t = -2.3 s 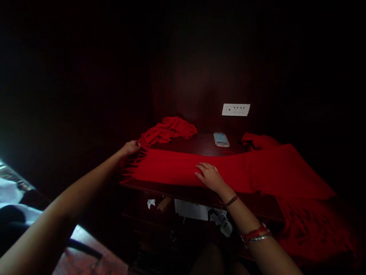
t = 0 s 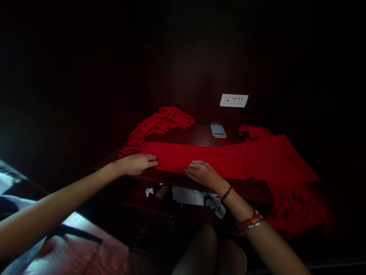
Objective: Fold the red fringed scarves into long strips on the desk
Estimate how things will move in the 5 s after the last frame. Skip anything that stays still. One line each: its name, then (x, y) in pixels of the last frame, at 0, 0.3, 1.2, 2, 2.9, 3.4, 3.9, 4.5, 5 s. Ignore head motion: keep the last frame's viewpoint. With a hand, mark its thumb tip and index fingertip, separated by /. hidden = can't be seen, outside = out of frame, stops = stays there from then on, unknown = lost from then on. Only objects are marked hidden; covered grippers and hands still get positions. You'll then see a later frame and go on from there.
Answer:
left hand: (148, 166)/(159, 165) (158, 167)/(159, 165) (153, 167)/(161, 164) (161, 164)/(161, 165) (159, 166)/(160, 167) (170, 160)/(169, 149) (168, 159)/(167, 148) (167, 158)/(166, 147) (187, 150)/(186, 141)
right hand: (187, 173)/(186, 174) (189, 174)/(185, 173) (189, 175)/(185, 176) (187, 172)/(186, 170) (189, 174)/(185, 175) (186, 167)/(187, 154) (226, 163)/(227, 155) (238, 164)/(237, 154) (213, 155)/(213, 145)

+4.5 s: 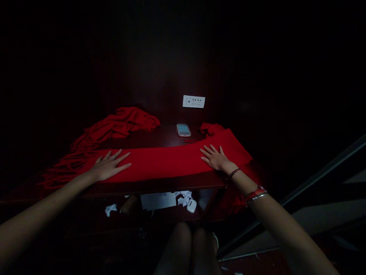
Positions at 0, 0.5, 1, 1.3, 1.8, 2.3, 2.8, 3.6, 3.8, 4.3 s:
red fringed scarf: (169, 162) (167, 162) (170, 161) (171, 162) (172, 162) (168, 161) (165, 160) (163, 151) (166, 148) (222, 141)
left hand: (129, 165)/(128, 153) (152, 152)/(150, 143) unknown
right hand: (201, 158)/(199, 150) (177, 154)/(178, 144) (180, 152)/(181, 147) (185, 152)/(185, 146) (230, 137)/(232, 130) (178, 175)/(175, 170) (165, 175)/(165, 174) (168, 165)/(164, 163) (179, 156)/(173, 154) (260, 139)/(255, 139)

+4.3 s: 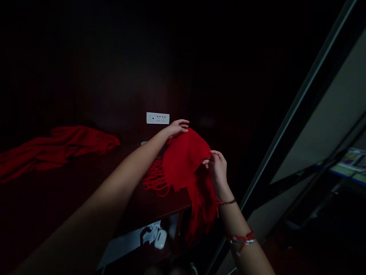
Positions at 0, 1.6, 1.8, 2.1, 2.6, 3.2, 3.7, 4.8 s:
red fringed scarf: (184, 157) (154, 164) (125, 173) (113, 183) (93, 179) (94, 178) (111, 172) (99, 174)
left hand: (187, 132)/(190, 123) (109, 150)/(120, 151) (83, 159)/(92, 163) (97, 168)/(95, 159) (74, 164)/(67, 155) (75, 157)/(79, 154) (97, 172)/(100, 161) (96, 168)/(90, 160)
right hand: (213, 152)/(210, 153) (145, 156)/(149, 150) (86, 196)/(95, 179) (117, 166)/(127, 159) (120, 163)/(124, 157) (126, 157)/(128, 160) (165, 139)/(163, 140) (131, 168)/(129, 165)

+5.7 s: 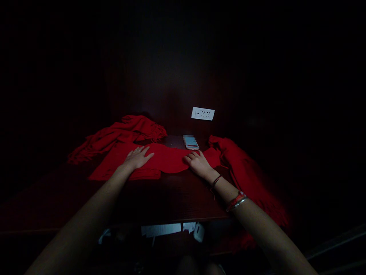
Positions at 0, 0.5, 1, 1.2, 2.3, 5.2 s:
red fringed scarf: (157, 161) (155, 156) (153, 163) (152, 164) (152, 163) (149, 169)
right hand: (188, 164)/(183, 159) (219, 134)/(217, 136) (220, 176)/(215, 176) (203, 160)/(198, 159) (206, 154)/(201, 154) (245, 142)/(242, 144)

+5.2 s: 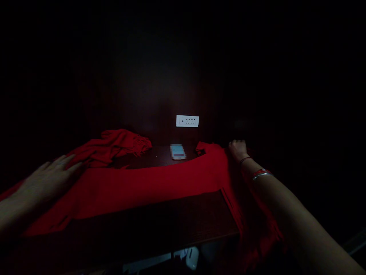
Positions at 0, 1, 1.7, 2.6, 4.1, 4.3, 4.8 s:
red fringed scarf: (126, 189) (120, 188) (123, 185) (123, 184) (121, 184) (123, 183) (118, 185)
right hand: (232, 145)/(229, 148) (203, 153)/(203, 153) (193, 174)/(191, 165) (211, 150)/(209, 147) (197, 166)/(197, 156) (162, 172)/(164, 161) (162, 176)/(165, 167)

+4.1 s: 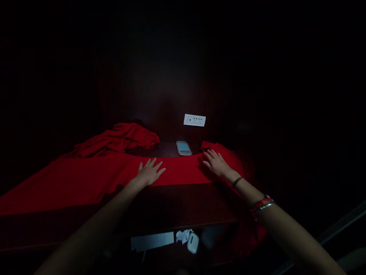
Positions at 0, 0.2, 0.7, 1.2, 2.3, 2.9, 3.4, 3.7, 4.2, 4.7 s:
left hand: (164, 169)/(161, 161) (158, 166)/(152, 161) (153, 164)/(146, 159) (156, 167)/(150, 161) (156, 167)/(149, 161) (156, 164)/(150, 157) (156, 166)/(154, 160) stops
right hand: (202, 162)/(203, 154) (172, 165)/(173, 156) (171, 169)/(172, 162) (160, 173)/(160, 162) (171, 169)/(172, 161) (179, 162)/(181, 155) (221, 153)/(219, 148) (228, 151)/(222, 149) (239, 153)/(237, 152) (175, 176)/(181, 181)

